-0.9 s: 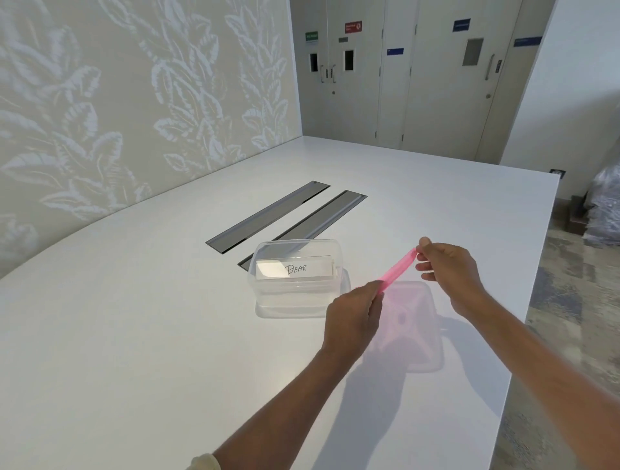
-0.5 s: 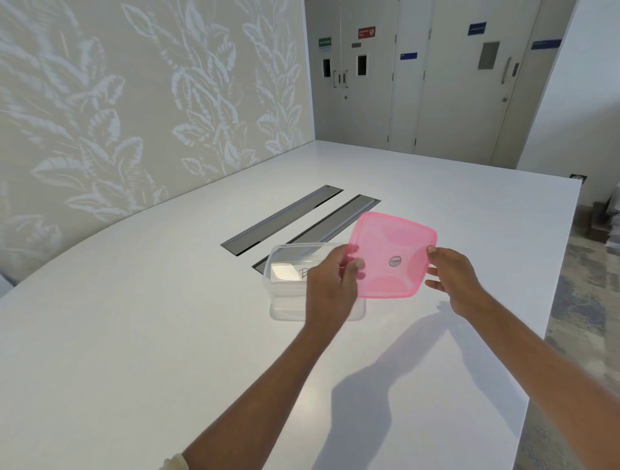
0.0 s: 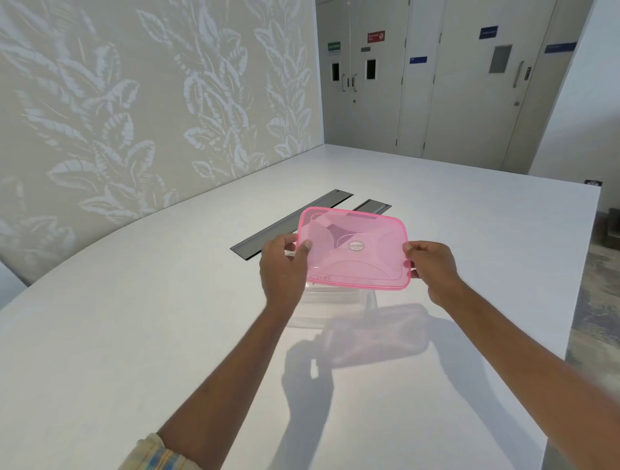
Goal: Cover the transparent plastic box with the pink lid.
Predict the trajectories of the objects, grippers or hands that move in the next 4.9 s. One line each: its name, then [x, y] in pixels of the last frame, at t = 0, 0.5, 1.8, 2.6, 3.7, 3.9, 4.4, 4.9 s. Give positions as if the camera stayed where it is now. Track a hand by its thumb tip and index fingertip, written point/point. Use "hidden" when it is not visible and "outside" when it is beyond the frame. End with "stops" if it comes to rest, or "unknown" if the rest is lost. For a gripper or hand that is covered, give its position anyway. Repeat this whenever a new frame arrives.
pink plastic lid: [353, 248] [327, 255] [322, 272] [322, 272] stops
left hand: [300, 243]/[296, 242] [276, 254]/[277, 255] [269, 276]/[279, 275] [286, 243]/[286, 254] [288, 243]/[288, 257] [287, 243]/[287, 258] [287, 244]/[281, 263] [286, 243]/[281, 268]
right hand: [406, 249]/[402, 251] [375, 249]/[377, 250] [364, 268]/[368, 263] [365, 267]/[368, 263] [351, 237]/[359, 253] [352, 237]/[356, 252] [349, 242]/[356, 254] [348, 244]/[356, 254]

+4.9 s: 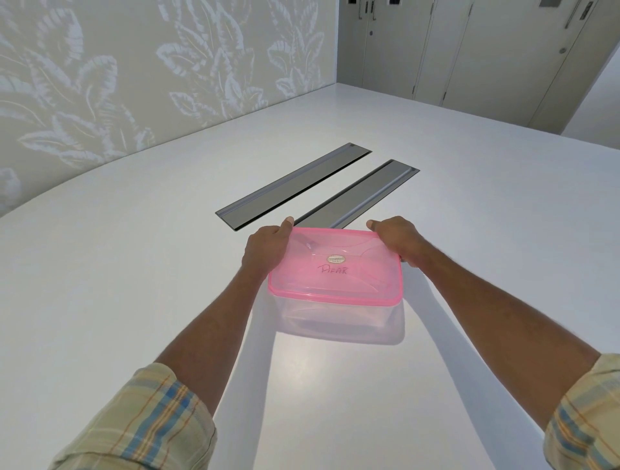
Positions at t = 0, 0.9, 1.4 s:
left hand: [288, 217]/[279, 250] [307, 249]/[294, 226] [308, 247]/[294, 226]
right hand: [370, 223]/[379, 237] [338, 259]/[366, 229] [336, 259]/[364, 228]

